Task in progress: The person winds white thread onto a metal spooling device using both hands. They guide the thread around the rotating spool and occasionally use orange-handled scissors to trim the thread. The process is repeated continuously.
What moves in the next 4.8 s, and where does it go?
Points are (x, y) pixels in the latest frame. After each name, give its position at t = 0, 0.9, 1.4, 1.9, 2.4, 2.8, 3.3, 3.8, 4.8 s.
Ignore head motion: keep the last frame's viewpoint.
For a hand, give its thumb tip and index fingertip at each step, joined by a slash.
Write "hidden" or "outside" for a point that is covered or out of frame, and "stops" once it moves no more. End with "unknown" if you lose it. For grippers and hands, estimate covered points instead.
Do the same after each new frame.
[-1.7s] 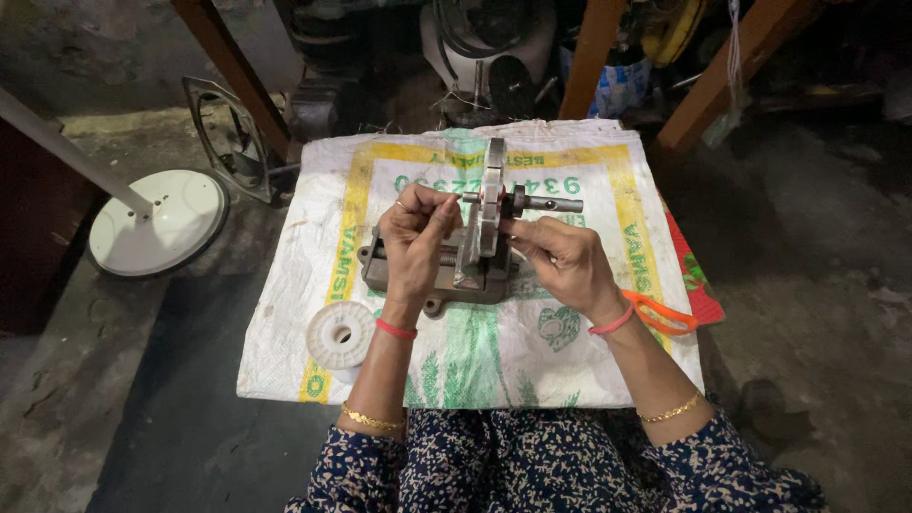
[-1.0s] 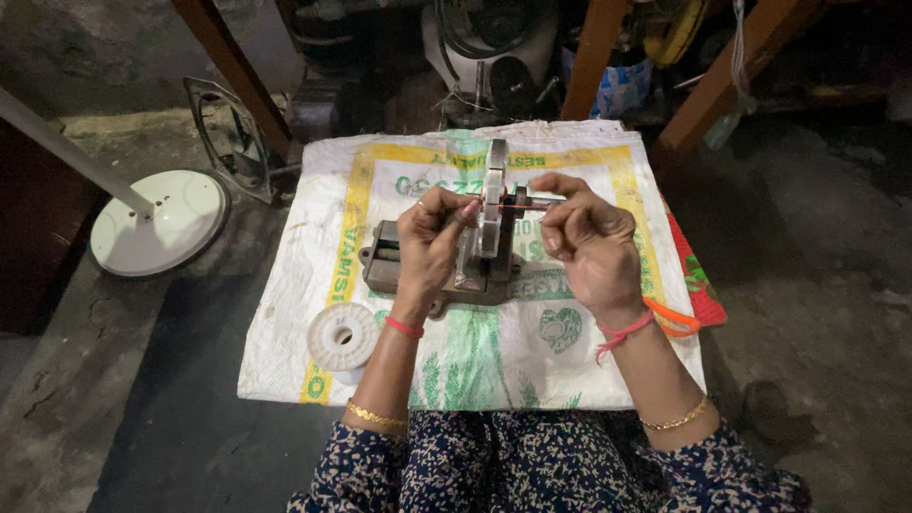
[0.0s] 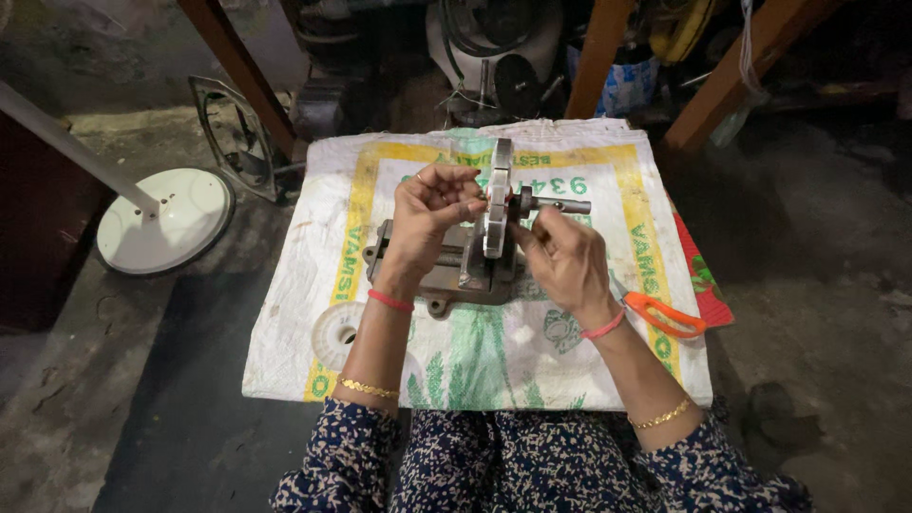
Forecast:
slotted metal stator wheel with shaft: (500, 198) (500, 198) (503, 191) (501, 198) (501, 192) (493, 174) stops
thin copper wire: (494, 212) hidden hidden hidden hidden hidden hidden (535, 263) (513, 243)
left hand: (477, 206)/(471, 176) (508, 239)/(506, 196) (457, 195)/(472, 185) (488, 206)/(499, 203) (484, 197)/(492, 208) (446, 204)/(439, 193) (549, 283)/(551, 246) (527, 263)/(531, 267) (496, 260)/(498, 263)
right hand: (517, 229)/(538, 241) (513, 261)/(517, 263) (512, 246)/(520, 264) (517, 229)/(519, 251) (517, 224)/(518, 238) (529, 240)/(545, 257) (593, 270)/(597, 276) (542, 271)/(533, 235) (532, 242)/(523, 227)

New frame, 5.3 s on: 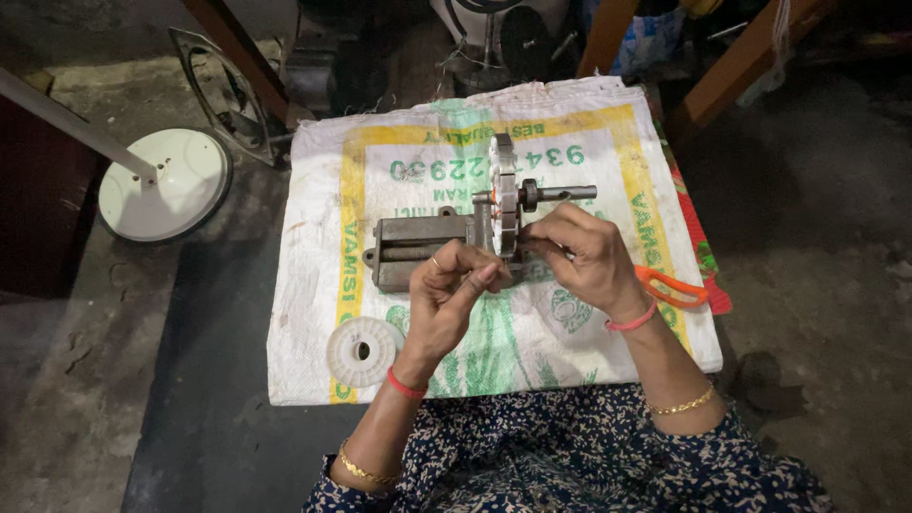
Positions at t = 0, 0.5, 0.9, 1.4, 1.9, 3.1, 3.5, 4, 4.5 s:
thin copper wire: (513, 254) (513, 251) (506, 241) (501, 234) (500, 230) (534, 200) (556, 208) (570, 234) (585, 263)
left hand: (491, 270)/(488, 277) (497, 270)/(492, 276) (484, 252)/(480, 259) (477, 242)/(470, 248) (476, 228)/(465, 237) (487, 206)/(477, 211) (484, 204)/(475, 179) (565, 275)/(573, 229) (563, 280)/(568, 275)
right hand: (534, 244)/(529, 233) (533, 241)/(528, 229) (538, 235)/(528, 224) (532, 238)/(526, 225) (527, 239)/(523, 229) (581, 200)/(586, 203) (622, 211)/(628, 215) (600, 251)/(597, 254) (600, 263)/(600, 244)

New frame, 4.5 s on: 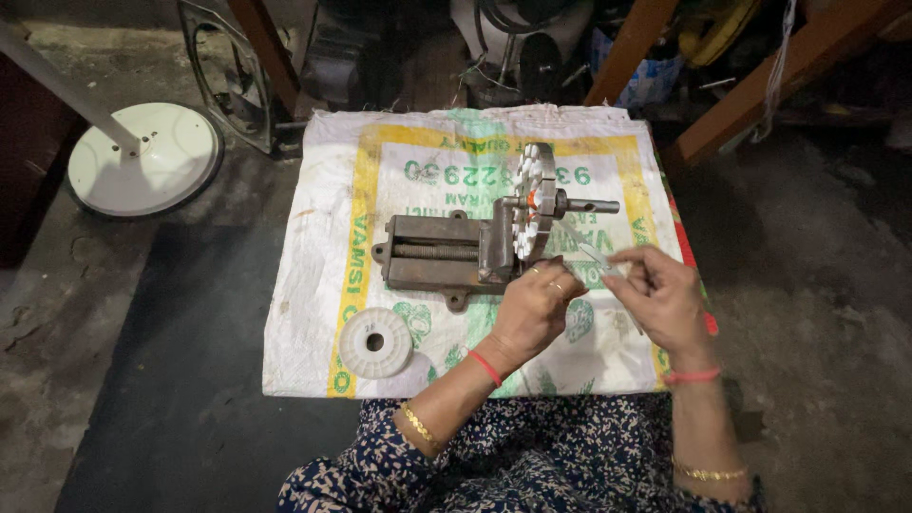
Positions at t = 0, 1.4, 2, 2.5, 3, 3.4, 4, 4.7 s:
thin copper wire: (594, 281) (542, 253) (546, 264) (539, 241) (537, 234) (529, 230) (560, 218) (559, 243)
left hand: (572, 295)/(578, 291) (524, 268)/(523, 270) (526, 287)/(524, 287) (512, 240)/(506, 243) (513, 222)/(506, 227) (497, 215)/(491, 218) (524, 216)/(520, 220) (523, 211)/(518, 206)
right hand: (607, 283)/(609, 264) (557, 242)/(555, 236) (558, 244)/(558, 236) (563, 245)/(562, 236) (559, 250)/(558, 234) (560, 249)/(562, 242) (593, 227)/(596, 228) (591, 273)/(590, 270)

